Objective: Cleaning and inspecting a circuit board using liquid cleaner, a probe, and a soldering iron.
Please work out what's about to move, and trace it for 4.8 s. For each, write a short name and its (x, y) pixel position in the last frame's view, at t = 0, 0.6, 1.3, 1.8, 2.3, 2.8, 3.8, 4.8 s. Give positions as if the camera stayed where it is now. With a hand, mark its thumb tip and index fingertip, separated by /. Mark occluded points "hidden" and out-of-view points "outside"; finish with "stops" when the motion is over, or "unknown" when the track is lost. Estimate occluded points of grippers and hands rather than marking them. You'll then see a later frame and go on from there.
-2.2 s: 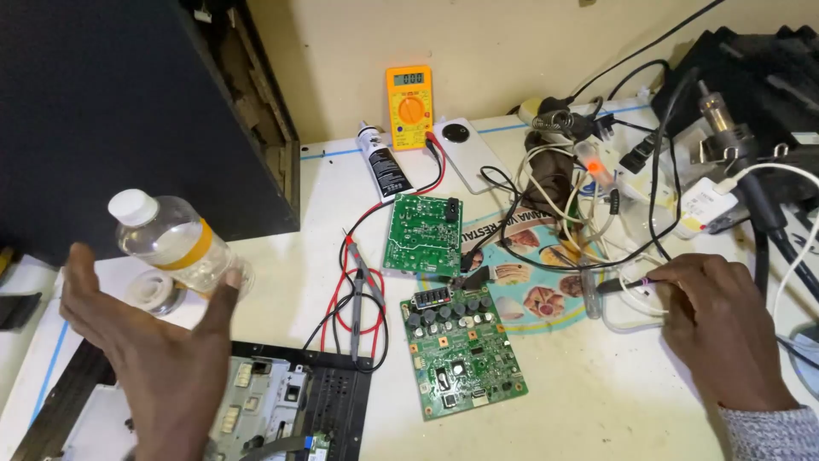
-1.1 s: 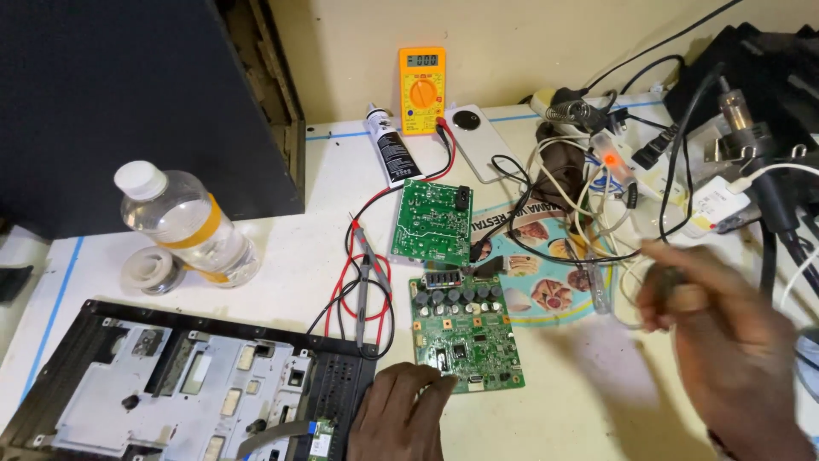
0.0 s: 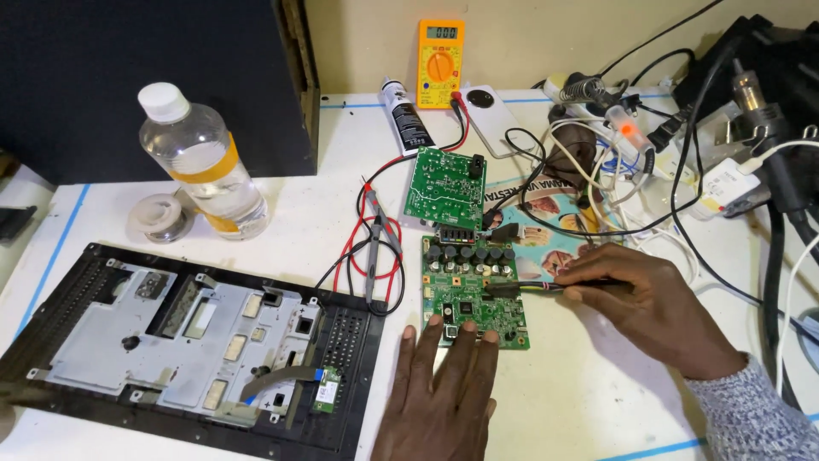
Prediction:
green circuit board with black capacitors: (471, 295) (470, 294) (469, 293) (476, 290) (468, 285) (473, 292) (473, 286) (470, 256)
pink and black toothbrush: (558, 287) (553, 269) (531, 289) (517, 305) (507, 317) (503, 352) (485, 345) (482, 344)
small green power supply board: (445, 188) (445, 188) (445, 188) (445, 188) (445, 188) (445, 188) (445, 188) (424, 164)
left hand: (493, 403)/(495, 333) (495, 408)/(483, 337) (505, 415)/(496, 350) (509, 413)/(502, 352) (518, 415)/(501, 347) (476, 401)/(488, 323) (441, 326)/(455, 240) (451, 314)/(431, 258)
right hand: (570, 293)/(557, 277) (565, 274)/(557, 259) (545, 301)/(540, 282) (532, 308)/(522, 295) (524, 329)/(513, 309) (514, 377)/(510, 343) (484, 369)/(484, 350) (469, 370)/(475, 340)

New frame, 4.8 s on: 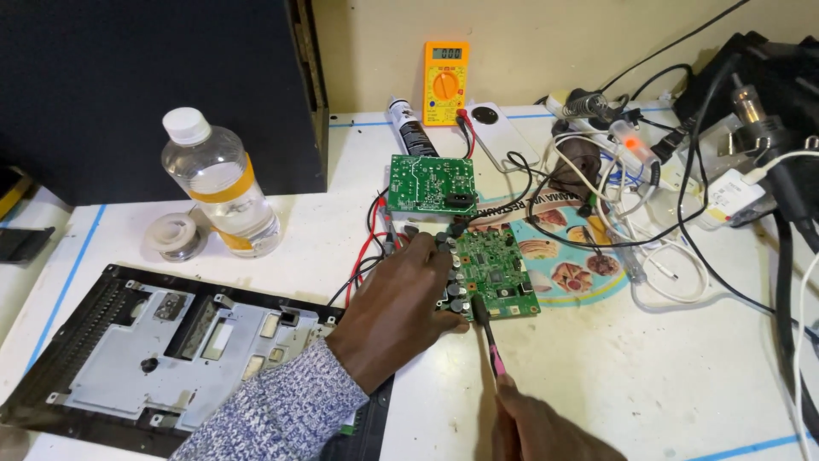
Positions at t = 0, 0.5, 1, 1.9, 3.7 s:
green circuit board with black capacitors: (481, 274) (481, 275) (479, 273) (468, 271) (472, 292)
pink and black toothbrush: (496, 361) (492, 334) (533, 334) (514, 291) (526, 348)
left hand: (464, 332)/(443, 277) (463, 332)/(443, 275) (459, 330)/(446, 264) (459, 328)/(449, 258) (478, 365)/(467, 233)
right hand: (484, 388)/(489, 358) (487, 380)/(492, 356) (538, 373)/(532, 359) (511, 345)/(514, 318) (544, 363)/(566, 412)

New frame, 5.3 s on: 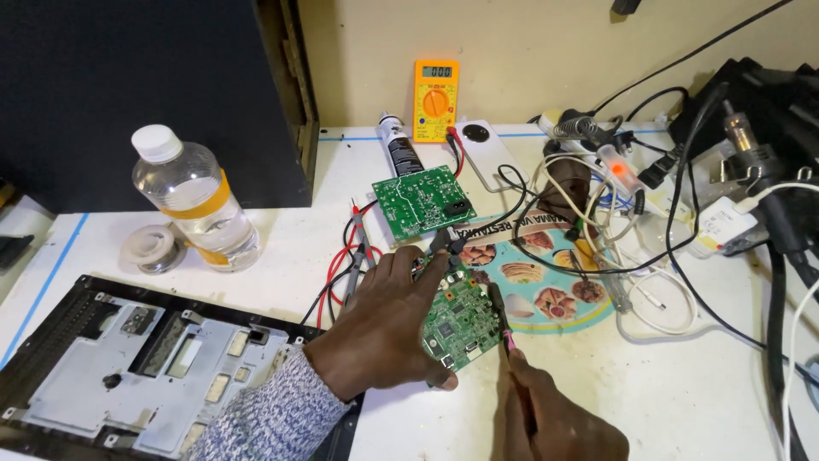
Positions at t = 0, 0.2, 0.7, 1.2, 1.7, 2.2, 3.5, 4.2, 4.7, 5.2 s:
green circuit board with black capacitors: (454, 314) (454, 318) (458, 339) (462, 339) (461, 337) (461, 339) (445, 333) stops
pink and black toothbrush: (511, 346) (519, 363) (591, 351) (557, 337) (593, 304) (523, 319) (547, 293) (538, 315) (474, 313) (491, 305)
clear plastic bottle with white cap: (198, 202) (198, 202) (198, 202) (198, 202) (198, 202) (198, 202) (207, 199) (273, 250) (272, 257) (267, 247)
left hand: (454, 393)/(446, 252) (454, 397)/(448, 257) (433, 409)/(467, 271) (453, 410)/(476, 269) (452, 412)/(475, 265) (453, 410)/(474, 267) (252, 203)/(185, 162) (287, 280)/(352, 239) (288, 287)/(345, 249) (283, 277)/(314, 210)
right hand: (511, 368)/(513, 363) (538, 385)/(538, 408) (617, 367)/(604, 360) (564, 339)/(559, 344) (599, 311)/(598, 313) (539, 316)/(539, 317) (560, 299)/(563, 295) (546, 311)/(555, 313) (478, 314)/(487, 314) (499, 305)/(504, 304)

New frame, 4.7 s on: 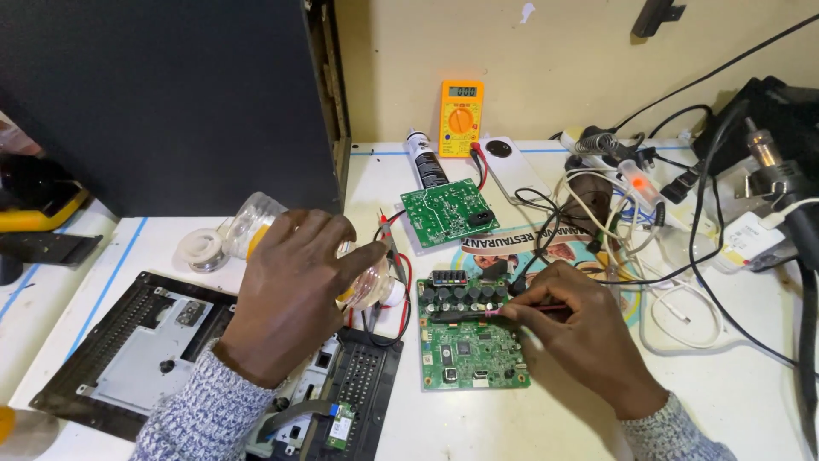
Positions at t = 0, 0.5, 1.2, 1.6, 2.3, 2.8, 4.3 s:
pink and black toothbrush: (499, 312) (515, 307) (554, 311) (474, 316) (478, 322) (495, 318) (526, 371)
clear plastic bottle with white cap: (314, 254) (310, 243) (256, 214) stops
left hand: (327, 281)/(381, 247) (325, 271)/(355, 211) (446, 345)/(426, 228) (451, 382)/(438, 265) (452, 384)/(437, 262) stops
right hand: (503, 314)/(511, 314) (523, 306)/(528, 306) (561, 311)/(569, 311) (478, 319)/(494, 323) (485, 320)/(502, 330) (504, 320)/(520, 325) (566, 393)/(544, 377)

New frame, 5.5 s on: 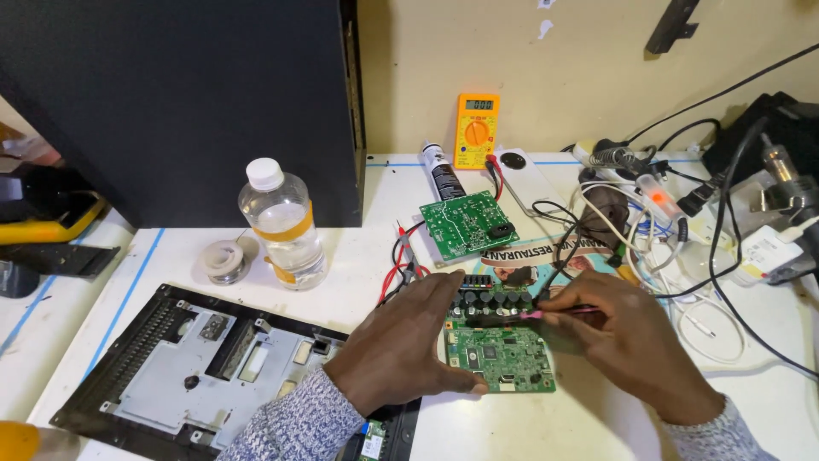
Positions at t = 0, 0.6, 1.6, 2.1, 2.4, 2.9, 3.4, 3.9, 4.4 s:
green circuit board with black capacitors: (496, 339) (497, 339) (499, 338) (498, 337) (500, 337) (502, 344) (504, 338) (493, 287) (504, 292)
pink and black toothbrush: (537, 315) (556, 321) (548, 379) (510, 397) (506, 390) (648, 392) (667, 431) hidden hidden
left hand: (481, 392)/(461, 271) (481, 392)/(460, 272) (484, 394)/(464, 268) (485, 395)/(462, 271) (487, 404)/(461, 271) (484, 410)/(480, 269) (490, 413)/(487, 264) (441, 316)/(439, 273) (446, 318)/(433, 273)
right hand: (543, 317)/(542, 311) (564, 328)/(563, 320) (571, 392)/(560, 377) (531, 418)/(524, 390) (527, 410)/(514, 395) (649, 419)/(651, 383) (536, 363)/(554, 307) (533, 274)/(543, 229) (577, 293)/(582, 231)

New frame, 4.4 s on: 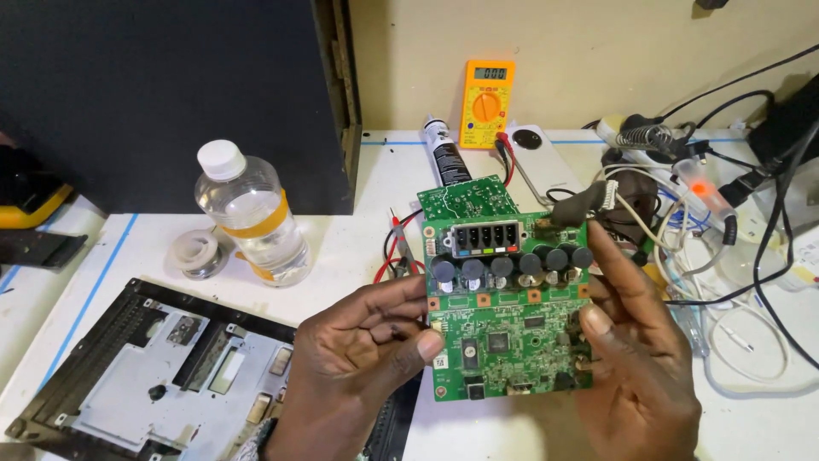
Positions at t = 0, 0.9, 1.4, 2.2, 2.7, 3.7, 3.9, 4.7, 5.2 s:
green circuit board with black capacitors: (508, 307) (511, 316) (517, 321) (530, 326) (533, 326) (535, 326) (535, 324) stops
left hand: (437, 339)/(426, 281) (440, 347)/(434, 281) (437, 353)/(428, 285) (438, 360)/(429, 288) (440, 361)/(431, 287) (442, 367)/(432, 290) (440, 366)/(431, 288) (445, 364)/(431, 290) (443, 355)/(433, 286)
right hand: (598, 314)/(606, 234) (603, 311)/(617, 237) (603, 314)/(618, 239) (631, 341)/(634, 248) (638, 341)/(642, 249) (638, 338)/(647, 248) (636, 338)/(639, 245) (634, 336)/(643, 250) (633, 325)/(644, 250)

